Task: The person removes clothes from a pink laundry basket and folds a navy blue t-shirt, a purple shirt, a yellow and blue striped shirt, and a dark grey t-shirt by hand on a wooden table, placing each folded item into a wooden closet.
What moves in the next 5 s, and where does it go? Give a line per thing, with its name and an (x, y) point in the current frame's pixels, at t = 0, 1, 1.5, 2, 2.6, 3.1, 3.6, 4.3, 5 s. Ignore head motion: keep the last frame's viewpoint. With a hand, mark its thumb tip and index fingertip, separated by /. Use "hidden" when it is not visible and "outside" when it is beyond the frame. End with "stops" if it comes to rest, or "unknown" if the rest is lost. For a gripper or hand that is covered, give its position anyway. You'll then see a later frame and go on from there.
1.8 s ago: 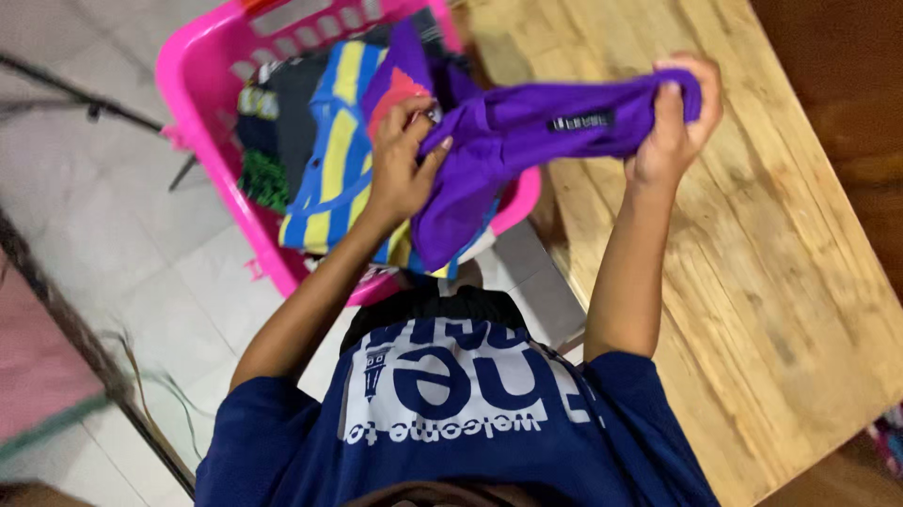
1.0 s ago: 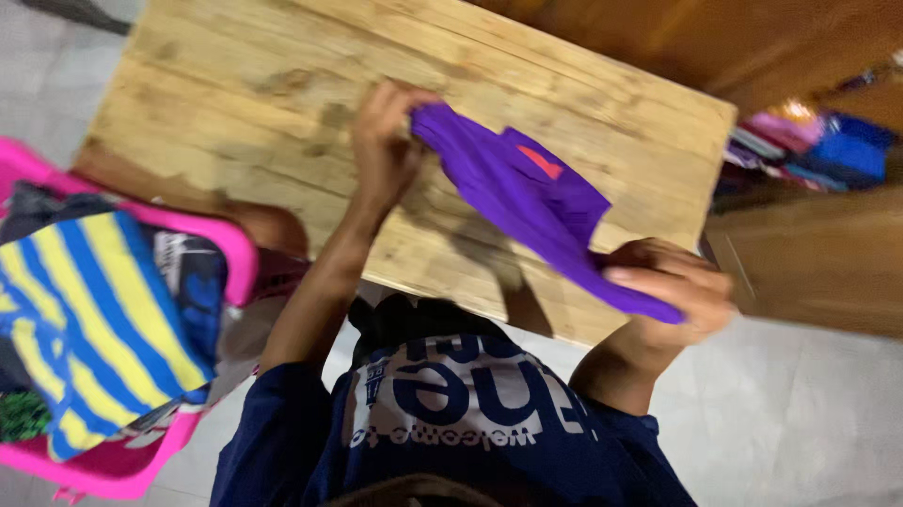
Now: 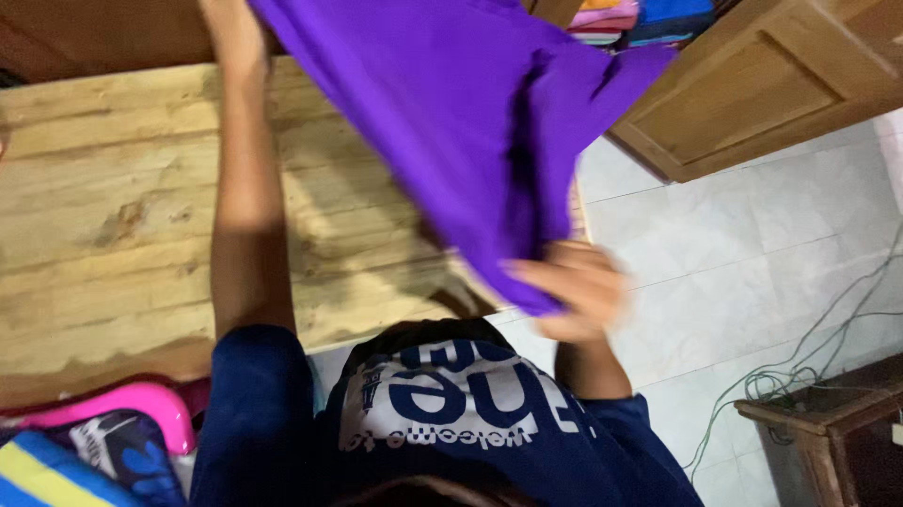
purple long-sleeved shirt: (459, 106) (428, 117) (423, 112) (423, 114) (421, 105) (414, 107) (407, 122) (416, 136) (426, 135)
left hand: (305, 20)/outside (262, 153)/(260, 160) (368, 234)/(360, 214) (328, 222)/(327, 218) (295, 216)/(288, 190) (274, 207)/(274, 188) (269, 243)/(271, 241) (259, 271)/(274, 266) (260, 225)/(248, 206)
right hand: (520, 283)/(521, 263) (499, 144)/(494, 136) (526, 167)/(521, 144) (545, 146)/(537, 122) (496, 186)/(501, 151) (510, 169)/(509, 166) (519, 173)/(514, 138) (654, 182)/(659, 183) (522, 202)/(528, 188)

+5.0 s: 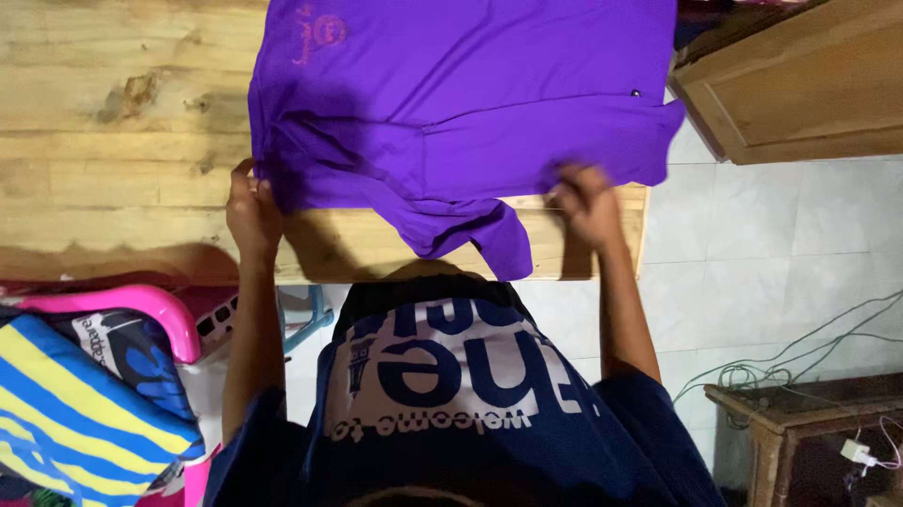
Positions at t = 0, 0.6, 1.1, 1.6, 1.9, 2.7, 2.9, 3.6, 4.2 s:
purple long-sleeved shirt: (466, 99) (454, 96) (434, 89) (443, 92) (451, 95) (444, 91) stops
left hand: (268, 182)/(254, 160) (310, 186)/(305, 177) (311, 170)/(296, 157) (275, 158)/(271, 155) (265, 172)/(260, 166) (278, 190)/(277, 179) (285, 192)/(286, 182) (343, 189)/(340, 149) (340, 200)/(346, 168)
right hand: (561, 188)/(568, 173) (488, 242)/(493, 233) (596, 40)/outside outside (645, 128)/(638, 130) (643, 155)/(641, 119) (623, 170)/(613, 139) (637, 164)/(639, 151) (642, 136)/(640, 133)

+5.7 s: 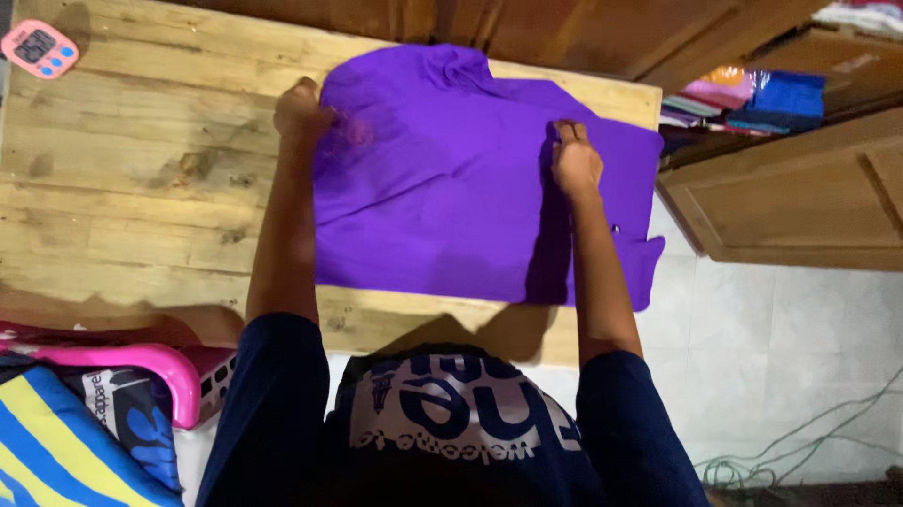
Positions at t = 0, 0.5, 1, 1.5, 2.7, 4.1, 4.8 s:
purple long-sleeved shirt: (480, 183) (463, 185) (463, 208) (464, 212) (449, 196) (447, 208) (445, 204)
left hand: (329, 102)/(315, 84) (331, 103)/(330, 100) (289, 115)/(294, 109) (311, 115)/(315, 105) (268, 115)/(273, 107) (384, 161)/(351, 122) (435, 178)/(412, 138)
right hand: (558, 144)/(558, 124) (615, 155)/(621, 137) (669, 239)/(672, 234) (634, 169)/(647, 158) (599, 375)/(624, 373) (537, 215)/(576, 184) (479, 207)/(507, 169)

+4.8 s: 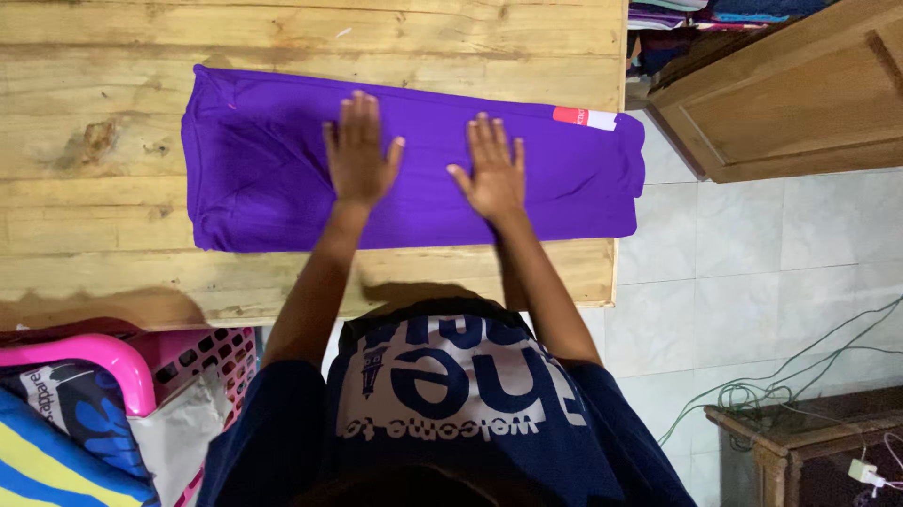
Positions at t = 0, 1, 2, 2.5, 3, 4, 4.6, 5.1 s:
left hand: (402, 139)/(371, 96) (361, 112)/(338, 78) (334, 123)/(308, 90) (434, 170)/(421, 132) (342, 147)/(306, 112) (423, 167)/(400, 123) (354, 157)/(314, 123) (492, 201)/(481, 157)
right hand: (452, 165)/(478, 119) (502, 143)/(536, 104) (519, 150)/(539, 119) (446, 164)/(458, 128) (553, 158)/(585, 131) (455, 174)/(473, 135) (585, 166)/(630, 148) (612, 158)/(627, 158)

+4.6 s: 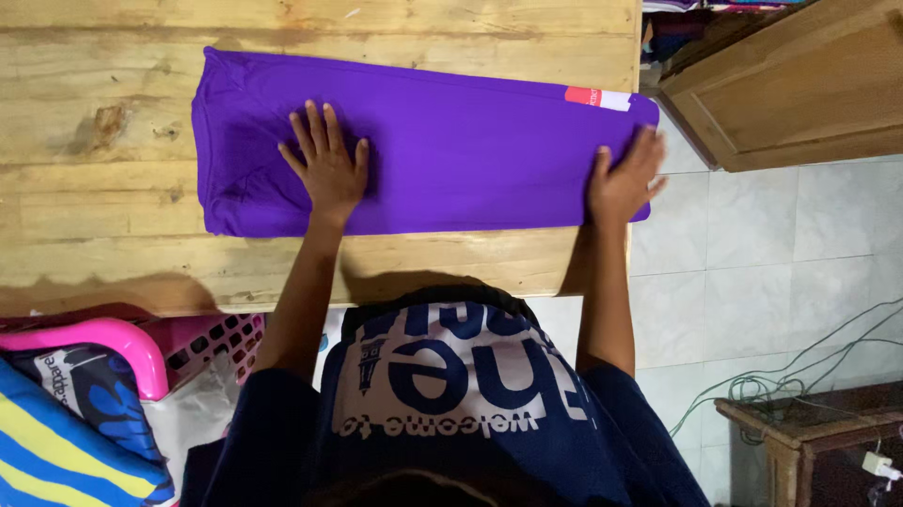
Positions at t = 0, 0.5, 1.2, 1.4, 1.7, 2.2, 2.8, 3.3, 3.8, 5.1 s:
purple long-sleeved shirt: (426, 151) (413, 152) (363, 149) (364, 149) (358, 146) (358, 143) (364, 139) (399, 153) (363, 156) (360, 172)
left hand: (366, 140)/(326, 106) (506, 183)/(494, 139) (396, 129)/(425, 115) (401, 128)/(385, 87) (461, 140)/(444, 95) (446, 129)/(422, 90) (444, 145)/(417, 105) (461, 132)/(443, 101) (391, 200)/(421, 193) (384, 187)/(346, 153)
right hand: (598, 148)/(643, 128) (626, 139)/(640, 138) (471, 156)/(490, 118) (469, 154)/(490, 116) (467, 125)/(490, 88) (463, 164)/(497, 125) (483, 180)/(518, 137) (537, 154)/(537, 122) (300, 194)/(291, 146) (420, 163)/(445, 129)

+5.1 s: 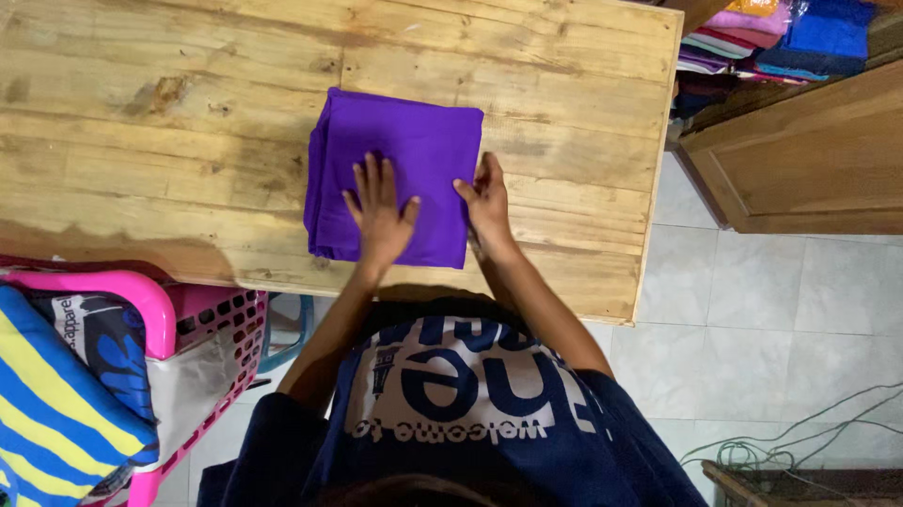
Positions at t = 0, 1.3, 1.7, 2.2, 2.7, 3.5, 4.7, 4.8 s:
purple long-sleeved shirt: (395, 179) (454, 167) (464, 173) (479, 160) (514, 247) (866, 251) outside outside
left hand: (416, 197)/(385, 160) (443, 180)/(423, 144) (426, 162)/(400, 129) (440, 212)/(413, 185) (465, 251)/(452, 234) (801, 240)/(813, 191) outside outside
right hand: (455, 177)/(482, 148) (462, 188)/(486, 149) (492, 172)/(524, 139) (520, 205)/(544, 176) (580, 265)/(575, 245) (880, 289)/outside outside outside

